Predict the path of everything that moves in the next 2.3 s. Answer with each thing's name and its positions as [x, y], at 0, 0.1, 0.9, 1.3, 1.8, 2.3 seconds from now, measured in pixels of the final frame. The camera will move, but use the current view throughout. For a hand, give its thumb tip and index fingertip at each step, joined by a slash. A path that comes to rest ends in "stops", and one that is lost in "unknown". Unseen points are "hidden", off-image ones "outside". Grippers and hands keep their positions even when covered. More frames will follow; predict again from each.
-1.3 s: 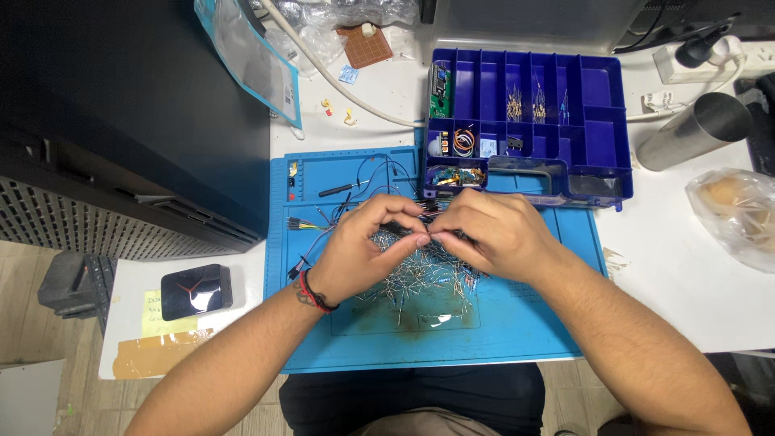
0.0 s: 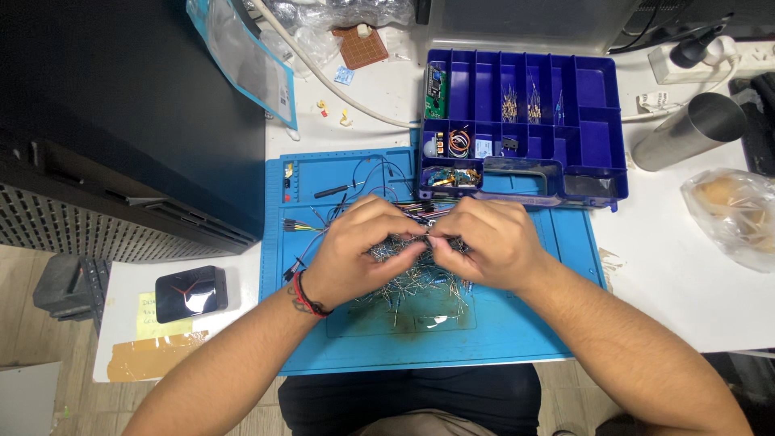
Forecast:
left hand: [420, 240]/[426, 232] [424, 244]/[426, 229] [425, 245]/[426, 236] [422, 242]/[424, 241] [208, 242]/[302, 236] [422, 238]/[419, 229]

